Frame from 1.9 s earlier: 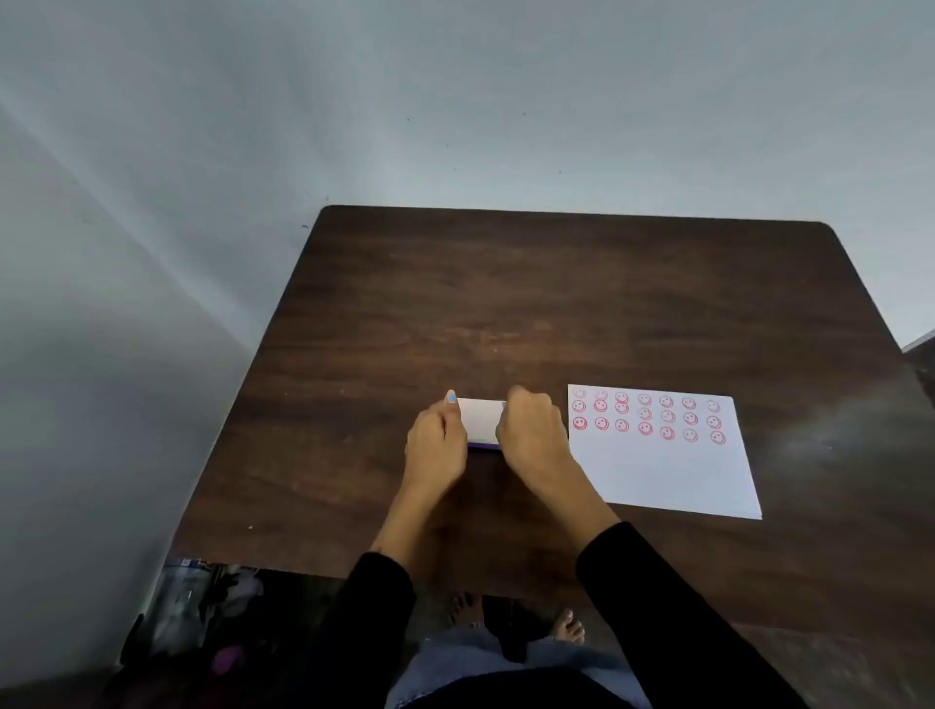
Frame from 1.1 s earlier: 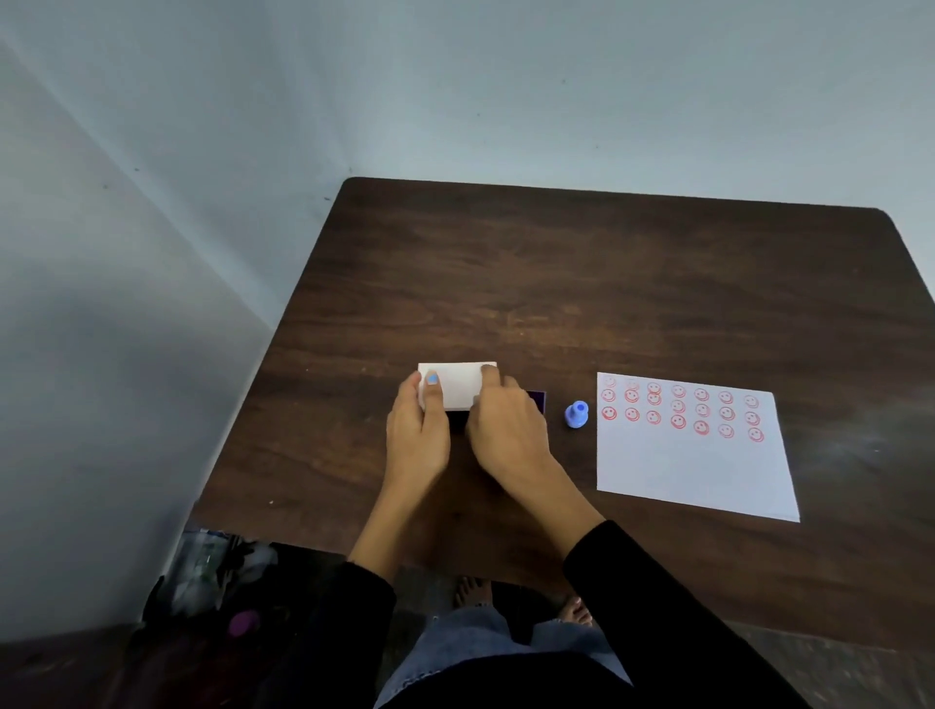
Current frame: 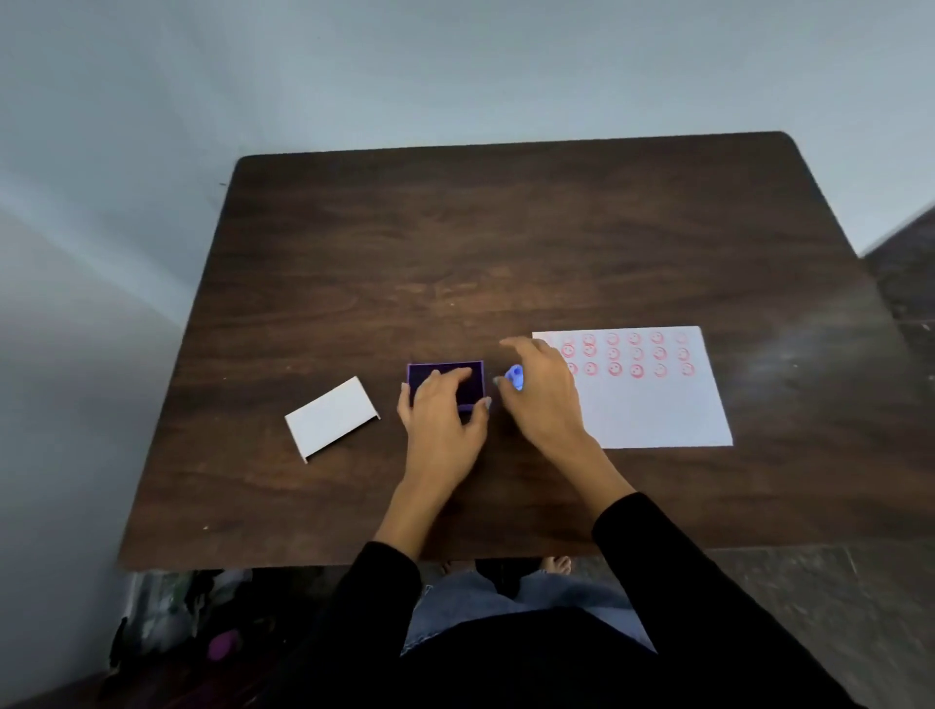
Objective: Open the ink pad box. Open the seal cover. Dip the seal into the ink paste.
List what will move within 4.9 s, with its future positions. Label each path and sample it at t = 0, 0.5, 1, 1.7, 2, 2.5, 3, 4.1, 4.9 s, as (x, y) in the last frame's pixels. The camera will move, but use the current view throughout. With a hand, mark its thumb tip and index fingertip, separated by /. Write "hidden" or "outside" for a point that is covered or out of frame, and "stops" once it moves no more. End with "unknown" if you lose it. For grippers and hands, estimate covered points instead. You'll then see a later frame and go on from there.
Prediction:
small blue seal stamp: (516, 376) (503, 385) (516, 374) (516, 377) (531, 368) (564, 332) (504, 345) (442, 389) (442, 388)
round blue seal cover: (514, 384) (498, 392) (507, 385) (508, 387) (520, 388) (536, 425) stops
left hand: (481, 398)/(465, 368) (509, 395)/(490, 371) (519, 388)/(496, 371) (515, 395)/(499, 380) (530, 394)/(514, 380) (540, 420)/(481, 361) (477, 416)/(406, 377) (463, 419)/(404, 382) (464, 417)/(404, 381)
right hand: (501, 374)/(505, 339) (502, 365)/(505, 359) (507, 366)/(516, 362) (517, 380)/(510, 356) (535, 370)/(526, 344) (571, 329)/(559, 320) (512, 338)/(501, 334) (443, 394)/(442, 377) (448, 392)/(437, 372)

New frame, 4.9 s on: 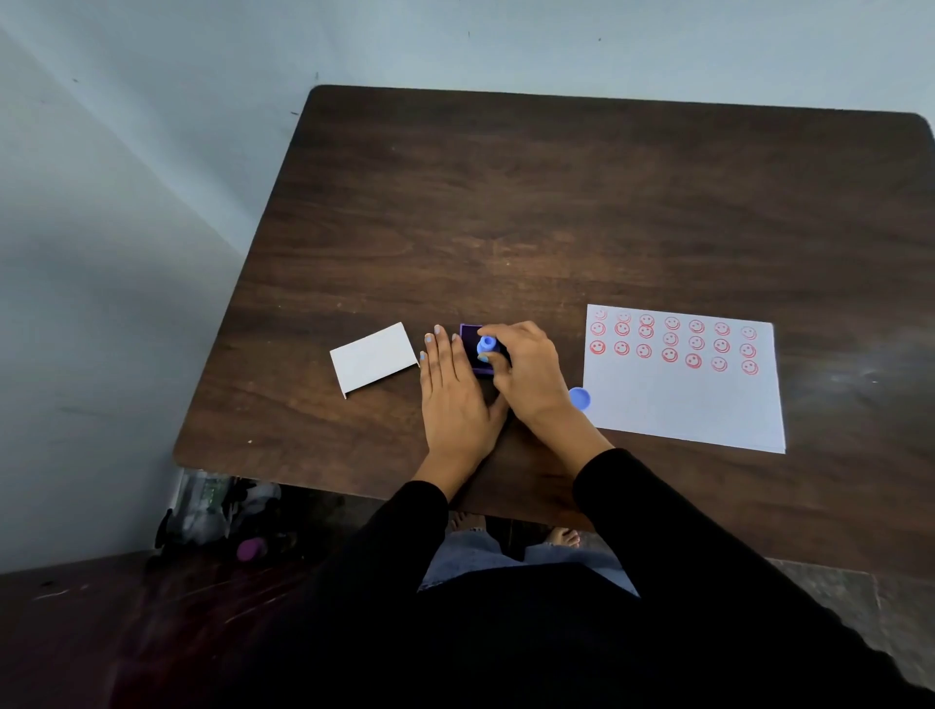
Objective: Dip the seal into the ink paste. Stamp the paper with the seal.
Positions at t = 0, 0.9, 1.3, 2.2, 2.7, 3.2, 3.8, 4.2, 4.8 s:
small blue seal stamp: (486, 346) (520, 319) (663, 316) (629, 360) (614, 362) (614, 363) (612, 362) (612, 362) (783, 358)
round blue seal cover: (579, 398) (569, 400) (566, 401) (554, 405) stops
left hand: (504, 379)/(449, 335) (546, 397)/(508, 330) (575, 421)/(560, 401) (603, 393)/(602, 318) (599, 389)/(603, 320) (598, 391)/(603, 321) (599, 390)/(603, 320) (601, 392)/(605, 322) (569, 426)/(557, 376)
right hand: (492, 351)/(484, 330) (514, 323)/(520, 304) (666, 311)/(667, 309) (624, 359)/(641, 345) (610, 367)/(628, 352) (605, 362)/(624, 353) (606, 361)/(624, 346) (602, 357)/(619, 349) (787, 337)/(771, 347)

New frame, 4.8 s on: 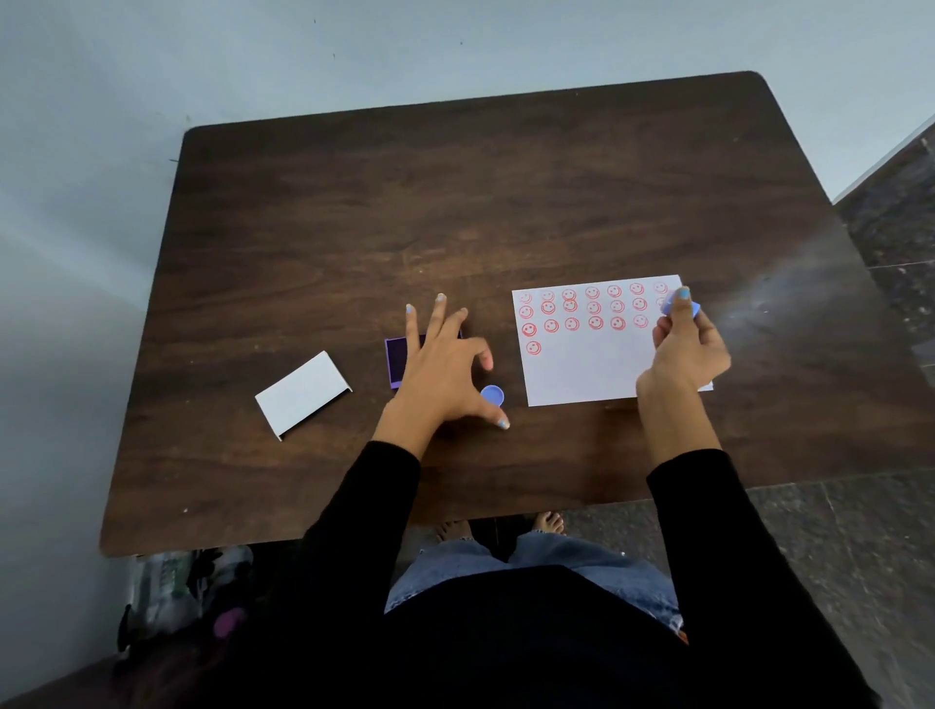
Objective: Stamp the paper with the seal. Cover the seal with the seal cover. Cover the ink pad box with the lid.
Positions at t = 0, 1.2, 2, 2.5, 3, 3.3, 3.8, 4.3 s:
white ink pad lid: (302, 393) (302, 393) (302, 393) (302, 393) (302, 393) (302, 393) (306, 390) (393, 325)
small blue seal stamp: (681, 307) (468, 320) (466, 320) (495, 333) (501, 336) stops
round blue seal cover: (492, 396) (452, 332) (456, 329) (493, 344) stops
left hand: (508, 415)/(487, 369) (457, 334)/(451, 312) (460, 334)/(447, 311) (427, 326)/(413, 297) (413, 323)/(403, 303) (290, 345)/(285, 340) (251, 405)/(244, 408) (348, 339)/(330, 329)
right hand: (679, 288)/(670, 300) (461, 315)/(463, 308) (459, 323)/(462, 310) (494, 338)/(488, 322) (495, 337)/(482, 298) (386, 300)/(387, 276) (323, 397)/(320, 361) (422, 340)/(420, 302)

